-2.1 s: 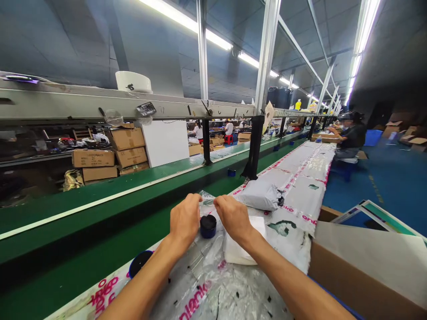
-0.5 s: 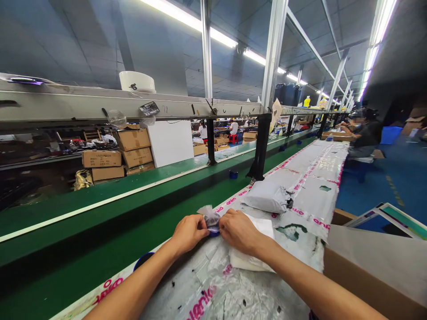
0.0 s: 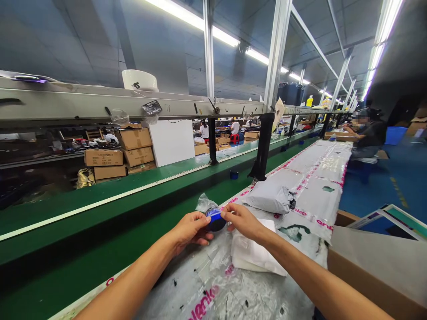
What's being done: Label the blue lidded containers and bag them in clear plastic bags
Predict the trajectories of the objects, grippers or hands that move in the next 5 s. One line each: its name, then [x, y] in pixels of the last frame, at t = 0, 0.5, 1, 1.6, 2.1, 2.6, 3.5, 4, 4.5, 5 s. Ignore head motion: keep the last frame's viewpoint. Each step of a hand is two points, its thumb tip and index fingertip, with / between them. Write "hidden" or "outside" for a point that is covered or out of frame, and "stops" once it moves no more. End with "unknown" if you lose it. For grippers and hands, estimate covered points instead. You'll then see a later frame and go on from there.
blue container with black lid: [216, 220] [214, 221] [212, 231] [213, 229] [214, 227] [214, 230] [217, 225] [222, 230] [222, 233] [222, 234]
clear plastic bag: [209, 210] [213, 218] [213, 233] [214, 232] [214, 230] [213, 232] [214, 227] [220, 232] stops
left hand: [215, 216]/[207, 223] [209, 211]/[208, 220] [206, 221]/[202, 227] [200, 229]/[205, 224] [203, 230]/[208, 222] [206, 228]/[208, 223] [206, 220]/[205, 225] [209, 221]/[208, 225] [214, 217]/[209, 224] [216, 218]/[211, 226]
right hand: [223, 214]/[223, 218] [222, 208]/[221, 214] [221, 219]/[218, 222] [227, 228]/[221, 219] [235, 214]/[230, 209] [232, 218]/[225, 211] [218, 217]/[220, 211] [230, 222]/[223, 213] [220, 219]/[216, 217] [214, 224]/[213, 228]

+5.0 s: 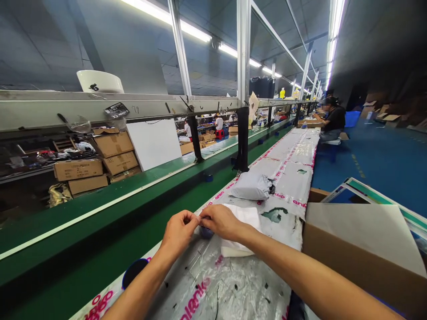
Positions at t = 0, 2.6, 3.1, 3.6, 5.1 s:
right hand: [200, 222]/[200, 226] [306, 301]/[309, 303] unknown

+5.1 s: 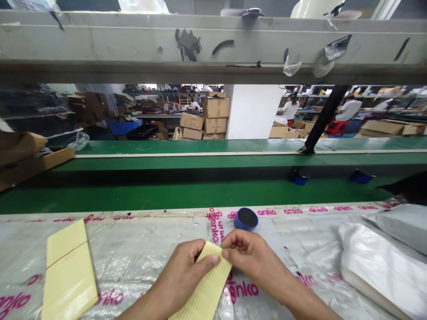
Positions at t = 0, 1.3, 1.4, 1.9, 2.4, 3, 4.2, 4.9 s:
blue container with black lid: [246, 220] [246, 220] [246, 220] [246, 220] [246, 220] [246, 220] [224, 223] [224, 227]
yellow label sheet: [206, 286] [205, 287] [206, 287] [208, 289] [208, 286] [207, 272] stops
small clear label: hidden hidden hidden hidden [227, 248] [267, 209] [247, 225] [245, 233]
left hand: [219, 255]/[208, 267] [217, 245]/[207, 263] [218, 245]/[209, 264] [217, 249]/[213, 265] [216, 251]/[210, 266] [252, 239]/[254, 208] [222, 204]/[231, 208] [222, 206]/[234, 214]
right hand: [224, 252]/[223, 253] [222, 256]/[223, 262] [223, 255]/[223, 262] [221, 256]/[223, 263] [234, 244]/[236, 251] [274, 204]/[271, 209] [256, 228]/[258, 235] [251, 230]/[255, 239]

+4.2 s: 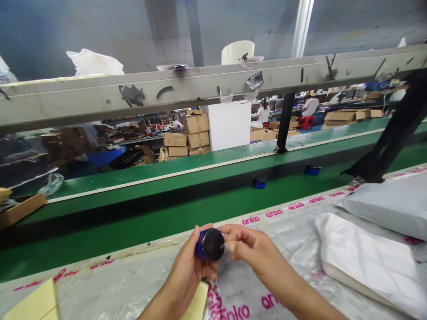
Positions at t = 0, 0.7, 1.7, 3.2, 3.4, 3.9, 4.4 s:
blue container with black lid: [210, 244] [209, 250] [212, 250] [215, 250] [216, 250] [211, 255] [213, 249]
small clear label: [223, 245] [219, 256] [222, 252] hidden hidden [212, 253] [214, 243]
left hand: [201, 227]/[213, 228] [202, 229]/[215, 234] [207, 226]/[216, 237] [208, 230]/[219, 242] [209, 230]/[221, 248] [207, 229]/[227, 246] [228, 259]/[216, 224]
right hand: [231, 247]/[234, 254] [224, 251]/[230, 260] [228, 249]/[232, 256] [221, 247]/[221, 236] [222, 242]/[222, 240] [214, 272]/[208, 239] [216, 267]/[216, 230]

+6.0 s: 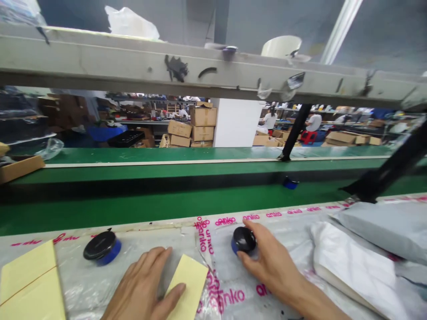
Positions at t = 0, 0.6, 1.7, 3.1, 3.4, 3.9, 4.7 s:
yellow label sheet: [187, 287] [190, 289] [204, 299] [207, 291] [209, 286] [209, 286] hidden
small clear label: hidden hidden hidden hidden [263, 231] [258, 236] [256, 240]
left hand: [177, 284]/[174, 255] [202, 257]/[190, 268] [210, 265]/[198, 285] [213, 262]/[201, 288] unknown
right hand: [248, 251]/[245, 222] [222, 276]/[217, 250] [219, 269]/[219, 273] [223, 273]/[216, 272] [269, 230]/[267, 234] [265, 230]/[265, 239] [262, 238]/[263, 251]

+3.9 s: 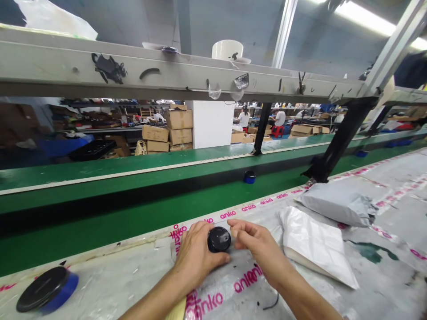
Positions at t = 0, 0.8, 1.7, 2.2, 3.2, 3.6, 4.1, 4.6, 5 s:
blue container with black lid: [219, 240] [216, 241] [207, 238] [204, 238] [208, 240] stops
small clear label: [227, 237] [224, 243] [217, 233] [212, 239] stops
left hand: [226, 260]/[219, 236] [215, 252]/[218, 227] [222, 254]/[216, 224] [215, 241]/[201, 224] [215, 244]/[207, 225] stops
right hand: [233, 230]/[234, 239] [228, 240]/[231, 253] [223, 233]/[223, 239] [217, 236]/[220, 246] [220, 239]/[223, 246] stops

